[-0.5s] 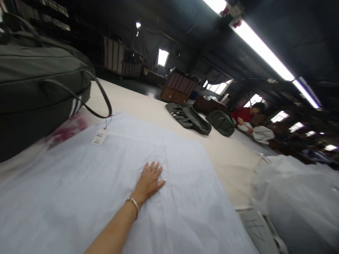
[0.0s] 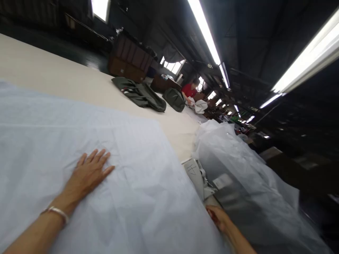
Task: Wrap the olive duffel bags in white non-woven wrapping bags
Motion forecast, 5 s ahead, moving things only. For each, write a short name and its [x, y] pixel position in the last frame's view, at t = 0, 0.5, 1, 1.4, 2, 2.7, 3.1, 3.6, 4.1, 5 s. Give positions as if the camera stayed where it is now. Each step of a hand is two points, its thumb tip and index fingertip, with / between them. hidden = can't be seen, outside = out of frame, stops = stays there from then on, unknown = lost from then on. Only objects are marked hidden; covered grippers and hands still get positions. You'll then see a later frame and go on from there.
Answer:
small piece of clear tape: hidden [177, 166] [93, 142] [92, 143] [94, 143] [98, 140] [94, 137] [66, 136] [74, 141] [91, 150]
left hand: [108, 166]/[108, 155] [111, 168]/[108, 156] [113, 169]/[109, 156] [114, 168]/[109, 155] [114, 169]/[109, 155] [113, 168]/[108, 156] [114, 167]/[108, 155] [112, 167]/[109, 156] [108, 162]/[107, 153] [85, 152]/[83, 150]
right hand: [207, 202]/[212, 206] [171, 160]/[172, 163] [92, 142]/[95, 143] [93, 146]/[99, 142] [91, 145]/[104, 141] [93, 139]/[100, 140] [94, 137]/[91, 134] [62, 136]/[63, 134] [89, 135]/[83, 134] [90, 148]/[88, 147]

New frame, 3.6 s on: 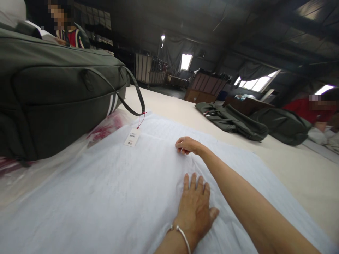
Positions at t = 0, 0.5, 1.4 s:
small piece of clear tape: [179, 149] [186, 156] [204, 173]
left hand: [221, 207]/[210, 185] [216, 196]/[211, 181] [201, 173]/[195, 169]
right hand: [176, 148]/[177, 147] [203, 155]/[196, 152] [206, 171]/[200, 167]

